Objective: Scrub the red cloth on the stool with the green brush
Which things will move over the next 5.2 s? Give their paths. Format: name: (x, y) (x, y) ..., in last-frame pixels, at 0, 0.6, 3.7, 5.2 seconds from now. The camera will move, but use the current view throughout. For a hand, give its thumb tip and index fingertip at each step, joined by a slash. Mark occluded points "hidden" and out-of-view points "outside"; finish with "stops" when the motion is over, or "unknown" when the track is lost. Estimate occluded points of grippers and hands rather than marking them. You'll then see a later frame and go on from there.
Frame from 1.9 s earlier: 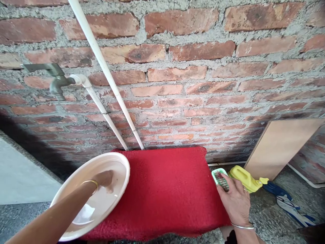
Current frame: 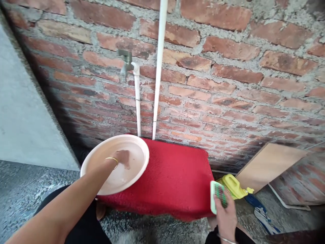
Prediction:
green and white scrub brush: (218, 197) (204, 200) (162, 189) (148, 173)
right hand: (214, 195)/(219, 191) (198, 197)/(205, 190) (164, 189)/(165, 179) (150, 175)/(149, 168)

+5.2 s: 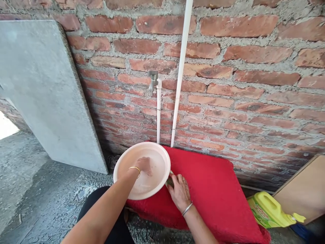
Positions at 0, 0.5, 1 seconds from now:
green and white scrub brush: (170, 182) (189, 182) (186, 173)
right hand: (172, 184)/(170, 176) (190, 182)/(191, 174) (187, 175)/(188, 168)

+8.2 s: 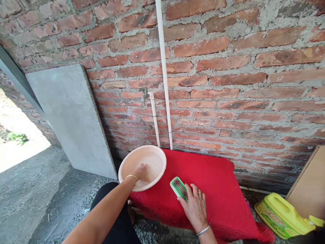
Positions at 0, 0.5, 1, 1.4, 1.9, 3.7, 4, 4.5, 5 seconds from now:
green and white scrub brush: (179, 190) (181, 190) (170, 191) (208, 175) (189, 177) (211, 171) (184, 181) (220, 188) (193, 189)
right hand: (180, 195)/(184, 185) (183, 197)/(183, 192) (173, 194)/(174, 195) (204, 176)/(207, 179) (191, 180)/(193, 181) (210, 170)/(212, 172) (185, 186)/(188, 185) (217, 190)/(221, 189) (195, 195)/(196, 194)

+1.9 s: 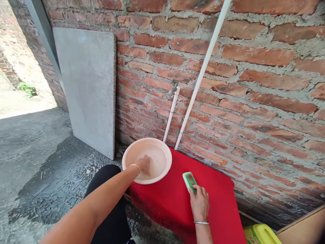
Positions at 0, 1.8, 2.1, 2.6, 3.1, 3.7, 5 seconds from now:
green and white scrub brush: (190, 184) (213, 185) (184, 187) (220, 206) (192, 197) (185, 194) (194, 180)
right hand: (192, 189)/(192, 189) (212, 184)/(213, 186) (186, 192)/(187, 191) (218, 207)/(219, 207) (194, 205)/(193, 203) (186, 202)/(186, 199) (196, 184)/(196, 183)

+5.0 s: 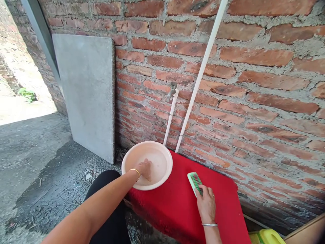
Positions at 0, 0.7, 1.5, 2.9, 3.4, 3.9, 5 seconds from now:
green and white scrub brush: (196, 184) (178, 168) (224, 193) (249, 221) (256, 232) (199, 209) hidden
right hand: (198, 188)/(198, 187) (181, 173)/(180, 170) (226, 197)/(227, 197) (250, 223)/(251, 225) (258, 234)/(257, 233) (205, 219)/(203, 213) unknown

